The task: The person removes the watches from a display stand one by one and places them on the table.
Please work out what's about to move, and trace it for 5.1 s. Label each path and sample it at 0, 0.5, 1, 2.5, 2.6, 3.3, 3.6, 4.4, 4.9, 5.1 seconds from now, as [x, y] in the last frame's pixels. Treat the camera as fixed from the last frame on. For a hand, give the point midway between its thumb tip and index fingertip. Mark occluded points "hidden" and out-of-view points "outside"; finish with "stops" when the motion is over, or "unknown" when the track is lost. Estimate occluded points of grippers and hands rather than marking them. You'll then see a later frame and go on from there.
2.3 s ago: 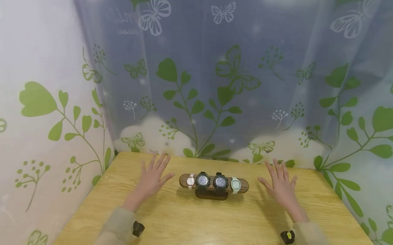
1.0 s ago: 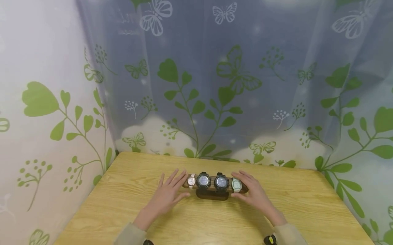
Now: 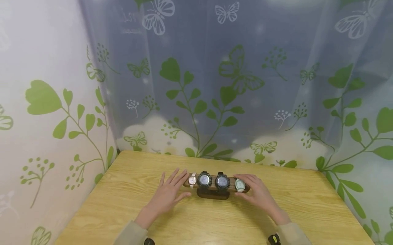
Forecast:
mint green digital watch: [240, 185] [245, 185] [256, 187] [248, 205] [246, 206] [229, 207] [224, 211] [217, 216] stops
right hand: [233, 182] [238, 182] [249, 183] [242, 201] [240, 202] [225, 204] [220, 207] [214, 212] [212, 216] [212, 215]

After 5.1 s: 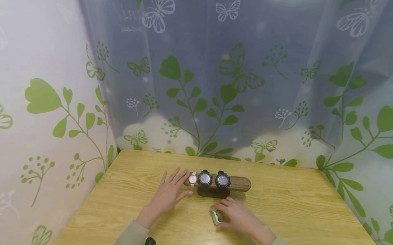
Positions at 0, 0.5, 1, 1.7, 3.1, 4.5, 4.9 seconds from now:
black digital sports watch: [223, 180] [223, 180] [223, 180] [222, 180] [235, 182] [258, 188] [264, 194]
right hand: [212, 213] [220, 200] [223, 182] [218, 177] [229, 178] [251, 184] [256, 189]

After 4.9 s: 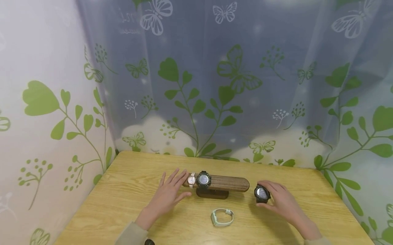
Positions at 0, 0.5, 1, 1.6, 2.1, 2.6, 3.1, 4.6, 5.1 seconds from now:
black digital sports watch: [262, 194] [262, 203] [260, 209] [251, 215] stops
right hand: [254, 190] [255, 199] [252, 204] [243, 209] [240, 210] [243, 201] [250, 187] [239, 185] [239, 186]

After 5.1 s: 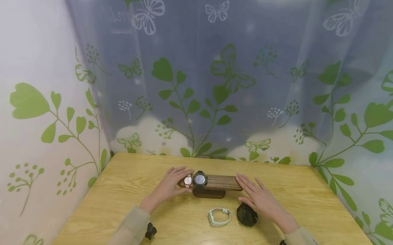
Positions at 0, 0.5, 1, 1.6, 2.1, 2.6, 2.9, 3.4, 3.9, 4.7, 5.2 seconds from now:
pink and rose gold watch: [188, 180] [185, 180] [175, 180] [167, 188] [170, 200] [175, 209] [183, 208] [194, 213] [194, 215] [190, 214] [190, 214]
left hand: [193, 178] [190, 177] [180, 177] [173, 184] [175, 197] [180, 204] [186, 205] [196, 209] [197, 211] [198, 206] [196, 194]

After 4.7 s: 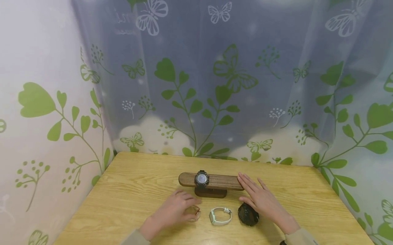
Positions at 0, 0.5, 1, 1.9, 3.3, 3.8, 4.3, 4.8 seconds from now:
black digital sports watch: [202, 179] [202, 179] [202, 179] [201, 179] [186, 177] [174, 176] [164, 177] [164, 190]
left hand: [200, 205] [198, 193] [203, 176] [203, 177] [189, 175] [177, 173] [168, 175] [168, 187]

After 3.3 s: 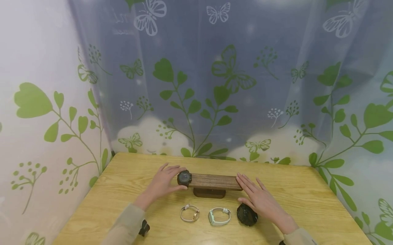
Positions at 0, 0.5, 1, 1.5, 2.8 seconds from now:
black digital sports watch: [184, 178] [173, 176] [163, 178] [163, 191] [169, 210]
left hand: [187, 176] [176, 174] [166, 175] [167, 188] [176, 205]

